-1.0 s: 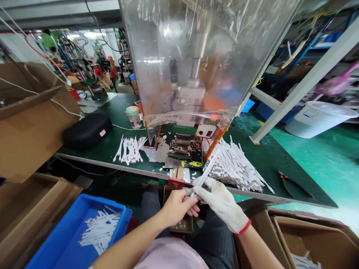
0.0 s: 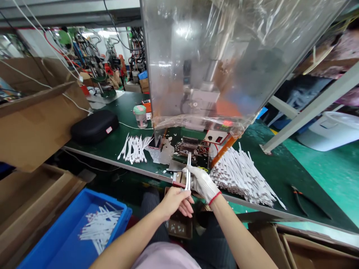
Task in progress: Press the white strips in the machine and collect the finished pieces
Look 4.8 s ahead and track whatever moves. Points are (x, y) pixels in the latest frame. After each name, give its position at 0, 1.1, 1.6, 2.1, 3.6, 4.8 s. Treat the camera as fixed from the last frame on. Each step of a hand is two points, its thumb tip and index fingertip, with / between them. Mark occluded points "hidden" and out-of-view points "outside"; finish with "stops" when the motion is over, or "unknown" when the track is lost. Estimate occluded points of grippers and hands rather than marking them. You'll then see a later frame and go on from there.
pair of white strips: (188, 172) (189, 173) (189, 172) (190, 177) (193, 211) (134, 150)
left hand: (193, 190)/(193, 203) (191, 184)/(195, 202) (191, 183)/(195, 201) (192, 192)/(194, 211) (182, 229)/(176, 246) (137, 159)/(134, 161)
right hand: (187, 166)/(184, 171) (188, 156)/(187, 159) (188, 157)/(187, 160) (188, 160)/(188, 165) (216, 193)/(209, 199) unknown

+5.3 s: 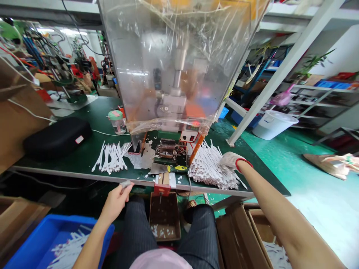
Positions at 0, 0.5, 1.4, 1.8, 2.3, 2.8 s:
pair of white strips: hidden (223, 148) (182, 172) (179, 173) (169, 174) (167, 173)
left hand: (133, 185)/(133, 186) (152, 198)/(154, 199) (178, 200)/(178, 204) (178, 200)/(178, 202) (172, 196)/(174, 202) (171, 192)/(173, 198)

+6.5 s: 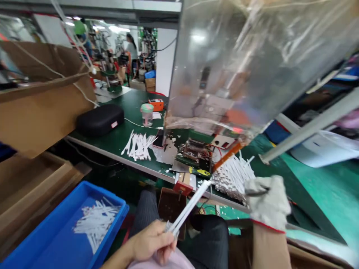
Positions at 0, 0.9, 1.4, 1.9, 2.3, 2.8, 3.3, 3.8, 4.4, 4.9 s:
pair of white strips: (190, 206) (194, 174) (198, 181) (175, 173) (205, 181) (199, 175) (194, 173) stops
left hand: (177, 232)/(172, 250) (196, 192)/(196, 201) (178, 189)/(180, 201) (165, 194)/(170, 204) (198, 204)/(201, 219) (198, 200)/(196, 205) (199, 193)/(197, 202) stops
right hand: (259, 171)/(261, 188) (193, 168)/(190, 177) (202, 174)/(202, 185) unknown

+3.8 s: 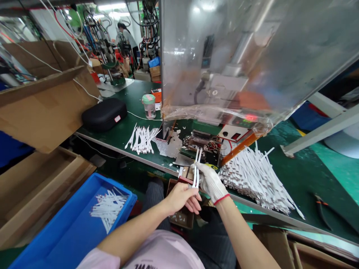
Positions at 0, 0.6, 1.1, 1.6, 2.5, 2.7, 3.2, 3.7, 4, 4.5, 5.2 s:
pair of white strips: (197, 168) (199, 169) (199, 169) (199, 170) (207, 203) (203, 215) (201, 207) (203, 211) (185, 208) (200, 197) (199, 202)
left hand: (201, 189)/(199, 200) (199, 189)/(198, 201) (199, 189)/(199, 201) (201, 187)/(199, 201) (195, 226)/(191, 243) (193, 236)/(191, 251) (190, 224)/(188, 237) (185, 230)/(179, 247) (171, 232)/(169, 246) (189, 216)/(189, 227) (184, 213)/(181, 227)
right hand: (194, 162)/(193, 166) (200, 161)/(199, 164) (198, 164)/(198, 165) (199, 164)/(197, 165) (234, 168)/(225, 170) (263, 176)/(251, 177) (215, 206)/(205, 202) (240, 193)/(231, 200) (323, 214)/(321, 241) (204, 206)/(195, 197) (210, 194)/(204, 191)

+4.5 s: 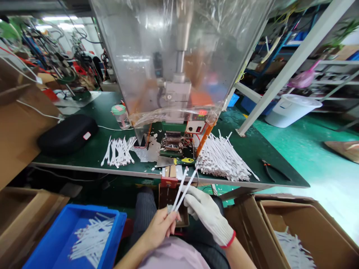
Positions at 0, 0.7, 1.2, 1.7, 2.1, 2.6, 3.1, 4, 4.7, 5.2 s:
pair of white strips: (183, 190) (182, 194) (180, 198) (184, 206) (190, 198) (188, 189) (180, 189) (173, 195) (169, 201) (173, 195)
black and orange cutting pliers: (273, 170) (273, 170) (273, 170) (273, 170) (273, 170) (273, 170) (254, 175) (193, 192) stops
left hand: (176, 210)/(179, 222) (172, 210)/(172, 225) (166, 205)/(168, 203) (176, 222)/(175, 234) (196, 200)/(196, 208) (195, 187)/(195, 183) (183, 187)/(186, 181) (177, 193)/(182, 191) (177, 191)/(182, 186) (179, 190)/(182, 188)
right hand: (186, 196)/(179, 191) (188, 183)/(184, 183) (190, 185)/(188, 183) (192, 191)/(190, 193) (196, 190)/(195, 198) (266, 169)/(273, 167) unknown

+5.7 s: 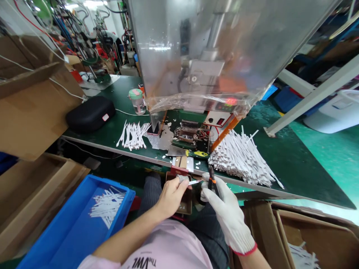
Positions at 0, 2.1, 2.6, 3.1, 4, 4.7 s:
pair of white strips: (188, 184) (189, 178) (206, 158) (199, 166) (195, 161) (187, 157)
black and orange cutting pliers: (212, 182) hidden hidden hidden (303, 176) (303, 176)
left hand: (187, 179)/(190, 189) (195, 160)/(207, 176) (192, 196)/(191, 195) (187, 188)/(186, 197) (193, 181)/(191, 186) (190, 173)/(189, 183)

